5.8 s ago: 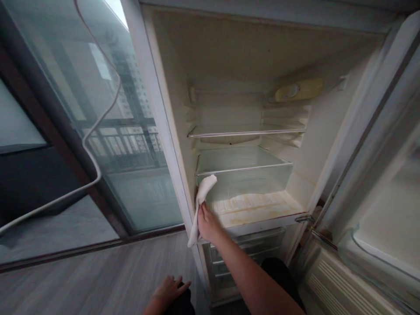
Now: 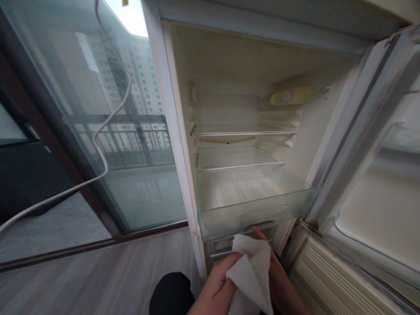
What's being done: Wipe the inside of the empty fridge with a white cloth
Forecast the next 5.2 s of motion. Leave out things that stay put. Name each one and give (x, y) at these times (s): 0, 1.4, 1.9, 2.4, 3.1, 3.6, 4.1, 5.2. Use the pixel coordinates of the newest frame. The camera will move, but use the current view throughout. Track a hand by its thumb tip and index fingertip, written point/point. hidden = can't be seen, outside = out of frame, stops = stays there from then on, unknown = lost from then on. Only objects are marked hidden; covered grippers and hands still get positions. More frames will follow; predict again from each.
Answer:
white cloth: (251, 273) (256, 261) (244, 219) (238, 195) (235, 194) (234, 194) (264, 196) (249, 212)
left hand: (242, 270)/(250, 259) (234, 268)/(247, 253) (278, 314)/(295, 290) (190, 185)/(183, 171) stops
right hand: (260, 256)/(256, 231) (248, 287)/(248, 281) unknown

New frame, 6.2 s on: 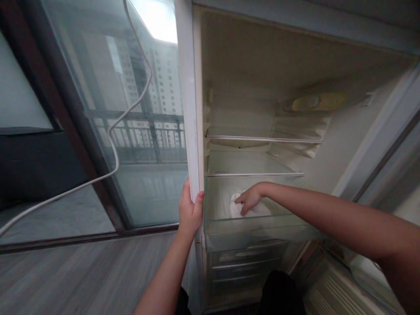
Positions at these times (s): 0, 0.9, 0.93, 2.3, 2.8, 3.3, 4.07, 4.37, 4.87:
white cloth: (245, 207) (289, 208) (288, 208) hidden (224, 199) (217, 202) (272, 207) (302, 209) (241, 231)
right hand: (243, 218)/(236, 210) (276, 208)/(276, 203) (276, 208)/(276, 203) unknown

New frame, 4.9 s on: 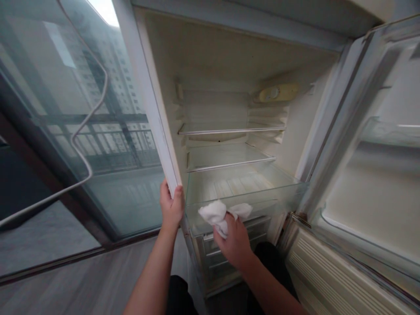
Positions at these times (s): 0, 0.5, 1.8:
white cloth: (222, 215) (224, 184) (222, 188)
clear plastic crisper drawer: (240, 194) (232, 177) (231, 173)
left hand: (179, 187)/(174, 177) (173, 199)/(177, 188) (177, 208)/(178, 197)
right hand: (218, 228)/(220, 216) (223, 197)/(222, 187) (205, 197)/(208, 193)

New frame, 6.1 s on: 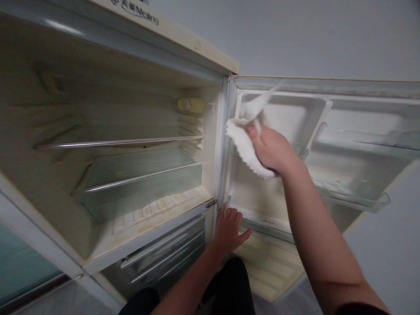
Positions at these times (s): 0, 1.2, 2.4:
white cloth: (248, 138) (242, 166) (236, 151)
right hand: (241, 135)/(251, 145) (235, 153)/(245, 152) (234, 148)/(236, 142)

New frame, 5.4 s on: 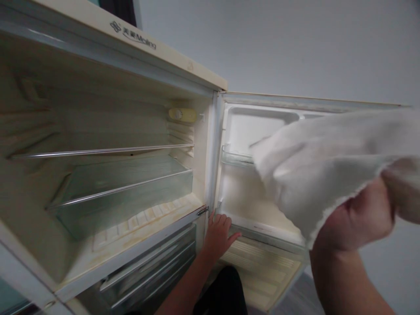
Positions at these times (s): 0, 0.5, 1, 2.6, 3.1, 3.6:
white cloth: hidden hidden hidden (244, 144) (252, 121) (265, 144)

